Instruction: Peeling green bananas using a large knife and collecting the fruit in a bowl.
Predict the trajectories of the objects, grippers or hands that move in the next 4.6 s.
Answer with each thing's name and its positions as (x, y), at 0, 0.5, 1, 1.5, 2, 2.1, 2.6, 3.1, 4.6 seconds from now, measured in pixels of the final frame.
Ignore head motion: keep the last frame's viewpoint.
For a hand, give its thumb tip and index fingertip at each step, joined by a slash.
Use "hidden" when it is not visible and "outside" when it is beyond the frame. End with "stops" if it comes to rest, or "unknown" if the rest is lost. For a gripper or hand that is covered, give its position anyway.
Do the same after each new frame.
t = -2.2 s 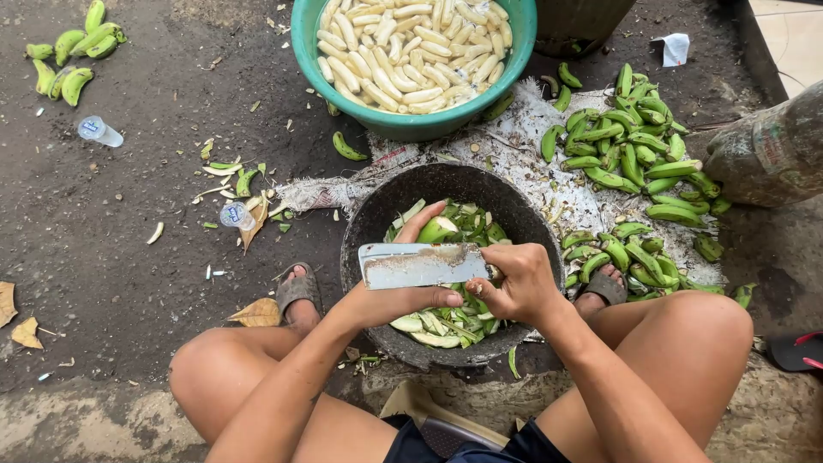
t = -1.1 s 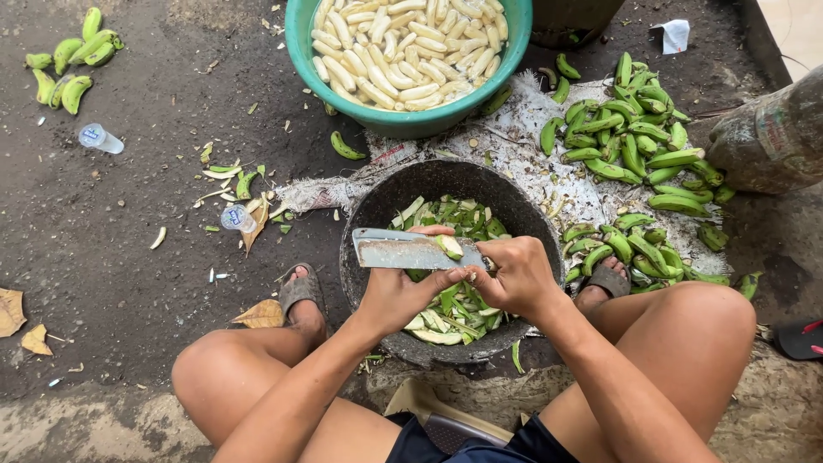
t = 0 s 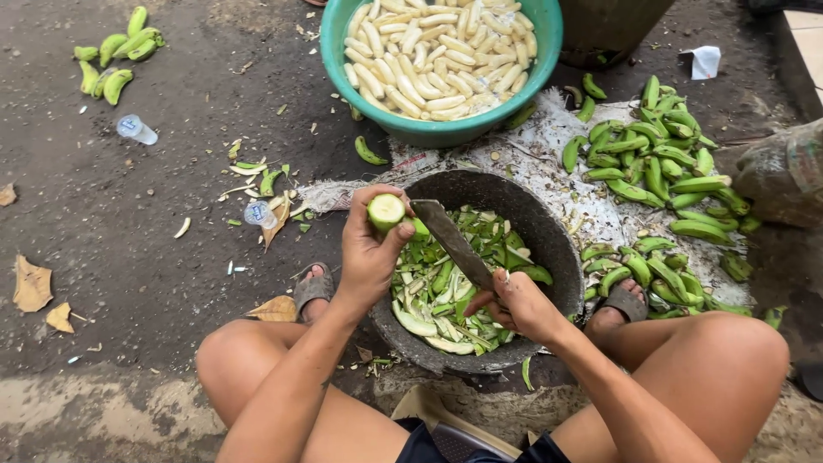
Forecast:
large knife: (460, 252) (461, 258) (465, 261) (469, 251) (455, 251) (458, 251) (479, 240) (459, 253) (451, 250)
green banana with cut end: (388, 215) (392, 217) (392, 223) (389, 204) (389, 209) (388, 206) (370, 198) (395, 206) (375, 197)
left hand: (411, 221)/(398, 191) (418, 227)/(403, 198) (404, 241)/(404, 204) (377, 198)/(393, 186) (403, 216)/(406, 195) (387, 208)/(404, 191) (371, 196)/(387, 180) (383, 214)/(408, 188) (341, 192)/(370, 169)
right hand: (495, 270)/(466, 313) (495, 275)/(467, 318) (492, 280)/(490, 317) (509, 271)/(473, 318) (491, 270)/(507, 328) (491, 275)/(498, 314) (510, 258)/(532, 312) (498, 270)/(477, 324) (496, 278)/(502, 308)

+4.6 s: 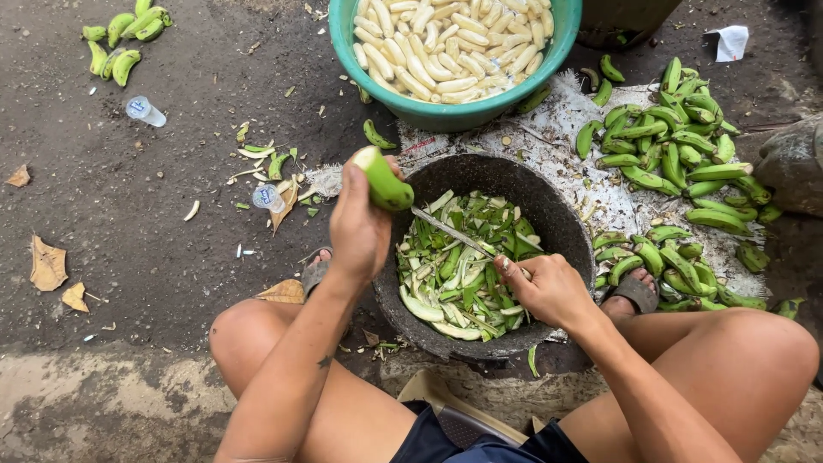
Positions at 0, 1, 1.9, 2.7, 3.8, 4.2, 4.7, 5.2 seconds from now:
large knife: (460, 237) (457, 245) (474, 232) (464, 249) (494, 218) (543, 155) (564, 156) (554, 151)
green banana with cut end: (383, 180) (386, 185) (415, 202) (381, 181) (407, 188) (474, 239) stops
left hand: (349, 174)/(379, 151) (344, 166)/(382, 151) (390, 187)/(427, 177) (344, 167)/(377, 142) (387, 172)/(409, 156) (465, 225)/(483, 222) stops
right hand: (505, 265)/(511, 296) (495, 271)/(487, 311) (512, 257)/(486, 301) (503, 269)/(483, 321) (529, 248)/(495, 293) (492, 248)/(490, 240) (496, 246)/(491, 239) (501, 244)/(496, 242)

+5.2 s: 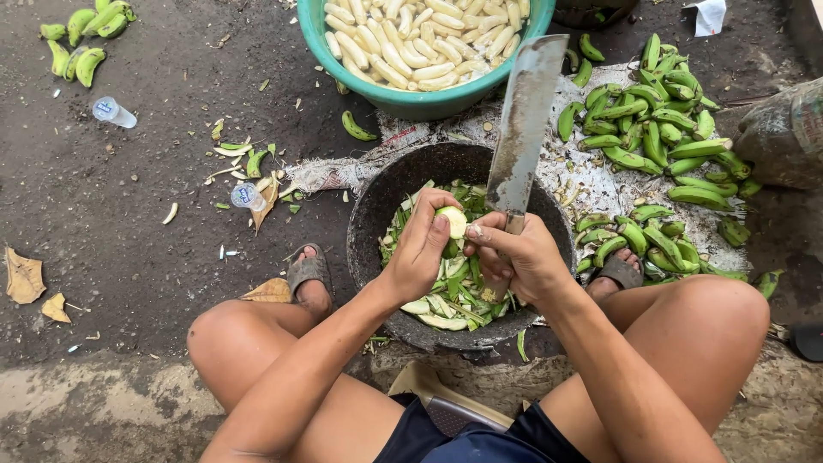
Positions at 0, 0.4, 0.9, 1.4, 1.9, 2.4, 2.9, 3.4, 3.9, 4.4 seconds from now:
large knife: (522, 135) (528, 139) (612, 126) (470, 187) (530, 141) (545, 139) (528, 151) (567, 114) (528, 129) (496, 138)
green banana with cut end: (450, 228) (451, 225) (392, 195) (398, 201) (444, 229) (450, 232) (446, 234) (427, 227) (401, 223) (440, 234)
left hand: (438, 213)/(458, 210) (440, 219)/(455, 209) (352, 165)/(389, 163) (357, 167)/(394, 166) (431, 220)/(443, 210) (447, 229)/(455, 214) (426, 212)/(446, 210) (395, 205)/(430, 200) (365, 179)/(410, 181) (419, 203)/(449, 203)
right hand: (474, 234)/(469, 231) (469, 231)/(468, 234) (524, 233)/(522, 245) (496, 237)/(469, 260) (461, 238)/(464, 218) (456, 236)/(467, 226) (458, 231)/(461, 228) (494, 207)/(492, 211) (475, 219)/(477, 217) (453, 229)/(454, 221)

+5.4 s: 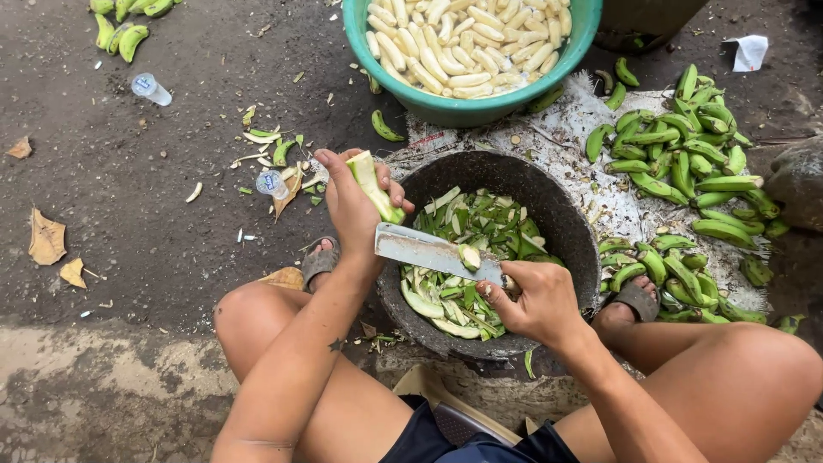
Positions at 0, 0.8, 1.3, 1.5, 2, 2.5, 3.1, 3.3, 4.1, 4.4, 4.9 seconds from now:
large knife: (446, 257) (461, 230) (497, 210) (579, 167) (566, 145) (587, 148) (526, 127) (565, 119) (559, 149) (531, 149) (552, 134)
green banana with cut end: (374, 186) (378, 191) (419, 192) (460, 217) (486, 232) (473, 227) (472, 229) (465, 225) (481, 230) (489, 232) (480, 231)
left hand: (315, 153)/(362, 153) (325, 153)/(366, 148) (397, 179)/(429, 165) (447, 218)/(475, 212) (475, 229)/(496, 221) (465, 224)/(489, 218) (451, 209)/(484, 212) (440, 205)/(479, 208) (473, 228)/(492, 218) (487, 229)/(504, 219) (465, 217)/(495, 214)
right hand: (484, 285)/(518, 299) (496, 264)/(467, 297) (513, 263)/(483, 283) (494, 251)/(495, 232) (486, 244)/(499, 232) (480, 239)/(489, 224) (488, 223)/(489, 220) (514, 213)/(513, 212) (488, 246)/(499, 228) (484, 257)/(495, 247) (497, 230)/(497, 232)

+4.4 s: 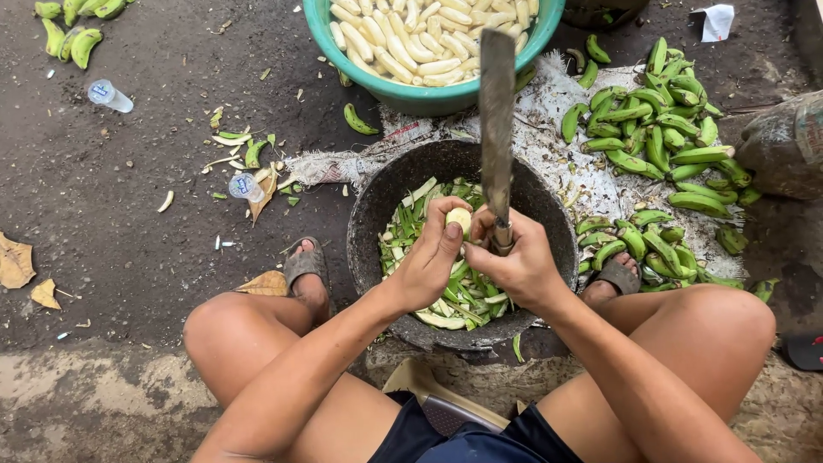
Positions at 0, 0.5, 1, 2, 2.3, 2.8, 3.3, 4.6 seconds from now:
large knife: (496, 135) (514, 118) (501, 151) (429, 227) (436, 234) (495, 149) (465, 138) (423, 235)
green banana with cut end: (458, 224) (450, 223) (414, 213) (356, 191) (363, 193) (419, 205) (444, 215) (349, 195)
left hand: (454, 222)/(473, 209) (433, 211)/(464, 204) (373, 188)/(424, 184) (305, 152)/(372, 156) (325, 162)/(393, 172) (389, 174)/(428, 178) (420, 187)/(452, 196) (305, 140)/(371, 160)
right hand: (457, 248)/(468, 237) (467, 220)/(468, 223) (490, 228)/(467, 239) (476, 232)/(484, 304) (476, 240)/(480, 302) (456, 233)/(453, 216) (442, 245)/(453, 232) (467, 235)/(476, 296)

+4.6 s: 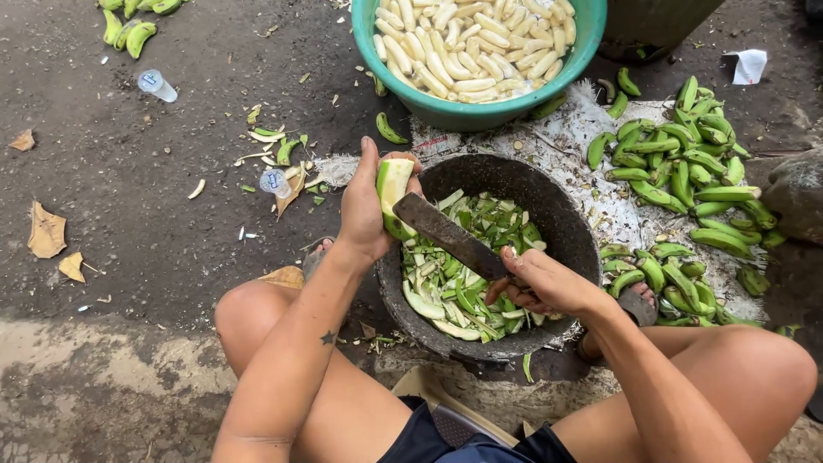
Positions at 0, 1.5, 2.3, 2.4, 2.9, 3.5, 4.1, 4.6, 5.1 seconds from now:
large knife: (457, 242) (491, 175) (511, 191) (501, 202) (492, 212) (543, 157) (575, 143) (559, 147) (568, 131)
green banana with cut end: (393, 195) (476, 225) (458, 209) (462, 207) (461, 217) (497, 237) (483, 216) (502, 222) (502, 228)
left hand: (360, 140)/(418, 164) (449, 187)/(482, 199) (435, 184)/(475, 186) (447, 190)/(475, 188) (445, 201)/(467, 194) (499, 223)/(503, 221) (472, 190)/(491, 185) (502, 223)/(506, 201) (500, 214)/(509, 198)
right hand: (501, 246)/(503, 307) (482, 254)/(486, 255) (552, 222)/(517, 273) (554, 228)/(509, 290) (541, 238)/(502, 309) (507, 238)/(509, 227) (536, 219)/(541, 236) (511, 236)/(519, 224) (523, 221)/(525, 228)

